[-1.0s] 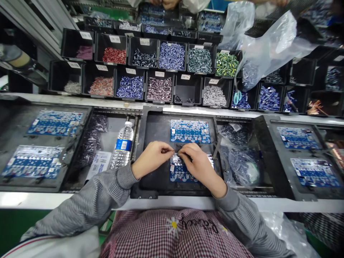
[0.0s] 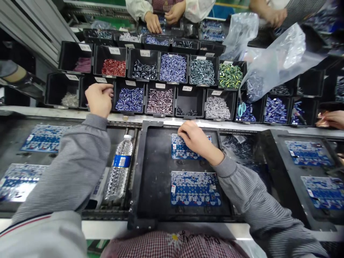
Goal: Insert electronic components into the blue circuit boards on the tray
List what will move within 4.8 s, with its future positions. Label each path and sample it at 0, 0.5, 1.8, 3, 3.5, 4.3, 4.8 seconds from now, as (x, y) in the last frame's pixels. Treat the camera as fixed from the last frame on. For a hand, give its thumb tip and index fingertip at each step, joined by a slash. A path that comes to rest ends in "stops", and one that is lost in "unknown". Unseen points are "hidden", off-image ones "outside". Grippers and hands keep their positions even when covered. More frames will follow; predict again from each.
bunch of blue capacitors: hidden (131, 90) (176, 187) (167, 190) (167, 190) (177, 193) (191, 198)
left hand: (111, 91)/(114, 86) (129, 98)/(133, 84) (187, 195)/(193, 190) (182, 199)/(184, 197) (179, 198)/(183, 198) (194, 200)/(193, 203) (201, 207)/(208, 204)
right hand: (180, 132)/(178, 136) (180, 132)/(179, 137) (203, 189)/(198, 188) (193, 206)/(182, 205) (192, 207)/(182, 205) (203, 204)/(200, 209) (211, 215)/(204, 211)

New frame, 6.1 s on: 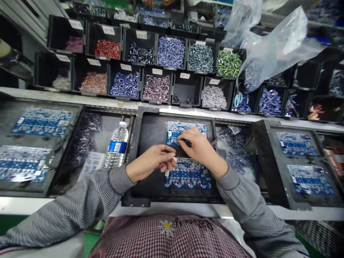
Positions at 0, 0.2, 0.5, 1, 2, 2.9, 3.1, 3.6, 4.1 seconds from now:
bunch of blue capacitors: (167, 152) (165, 153) (163, 154) (165, 153) (177, 151) hidden hidden hidden hidden
bunch of brown capacitors: hidden hidden hidden hidden hidden hidden hidden (166, 79) (195, 125)
left hand: (176, 155)/(178, 157) (173, 152)/(176, 153) (169, 149)/(174, 150) (171, 148)/(177, 149) (180, 153)/(183, 149) (155, 91)/(159, 84) (158, 86)/(160, 83) (167, 76)/(170, 76) (195, 126)/(201, 125)
right hand: (182, 141)/(178, 143) (180, 141)/(176, 143) (180, 141)/(174, 143) (179, 143)/(172, 146) (191, 141)/(186, 143) (205, 138)/(200, 137) (204, 139)/(200, 140) (203, 141)/(200, 143) (202, 141)/(199, 143)

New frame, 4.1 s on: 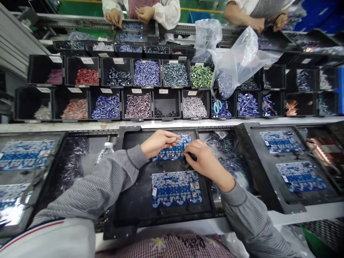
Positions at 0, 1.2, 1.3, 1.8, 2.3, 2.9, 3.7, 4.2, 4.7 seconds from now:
bunch of brown capacitors: (176, 139) hidden hidden (178, 142) (175, 141) (178, 142) (181, 175) (183, 178) hidden
left hand: (177, 140)/(182, 139) (179, 143)/(180, 144) (177, 142)/(181, 143) (179, 143)/(181, 144) (177, 138)/(179, 144) (179, 145)/(182, 144) (184, 178)/(179, 178) (186, 187)/(183, 183) (156, 107)/(165, 105)
right hand: (186, 154)/(184, 157) (186, 136)/(185, 139) (186, 136)/(184, 139) (183, 140)/(180, 140) (188, 137)/(182, 137) (184, 141)/(180, 140) (194, 177)/(188, 176) (189, 182)/(183, 179) (196, 166)/(192, 166)

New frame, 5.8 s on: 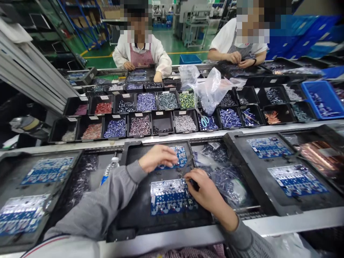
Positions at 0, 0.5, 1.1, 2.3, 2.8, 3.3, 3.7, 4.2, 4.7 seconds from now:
left hand: (178, 157)/(178, 154) (183, 182)/(179, 183) (184, 181)/(180, 183) (183, 179)/(181, 183) (142, 101)/(143, 101) (144, 99)/(146, 99) (143, 97)/(145, 97) (174, 147)/(175, 147) (174, 148)/(171, 148)
right hand: (191, 181)/(185, 180) (191, 182)/(185, 181) (190, 182)/(184, 182) (187, 179)/(178, 175) (182, 144)/(179, 144) (181, 145)/(179, 148) (181, 145)/(179, 149) (179, 145)/(176, 146) (182, 143)/(181, 147)

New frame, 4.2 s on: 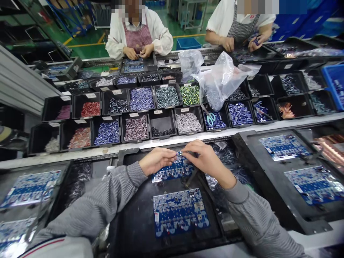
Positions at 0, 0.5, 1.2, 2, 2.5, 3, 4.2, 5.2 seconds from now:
right hand: (183, 154)/(180, 154) (186, 149)/(186, 154) (185, 150)/(184, 155) (181, 156)/(178, 157) (196, 177)/(192, 177) (198, 191)/(192, 192) (200, 194)/(191, 193) (165, 229)/(159, 233)

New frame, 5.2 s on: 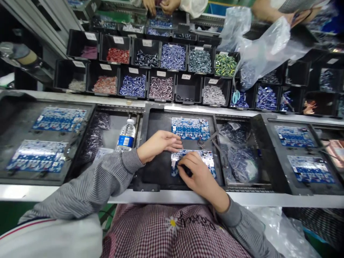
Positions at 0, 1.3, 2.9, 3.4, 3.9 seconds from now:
black tray with two blue circuit boards: (181, 147) (181, 147) (238, 143) (278, 145) (288, 151)
right hand: (183, 167)/(178, 168) (175, 127)/(175, 132) (186, 157)/(190, 159) (225, 148)/(225, 155) (230, 141)/(229, 141)

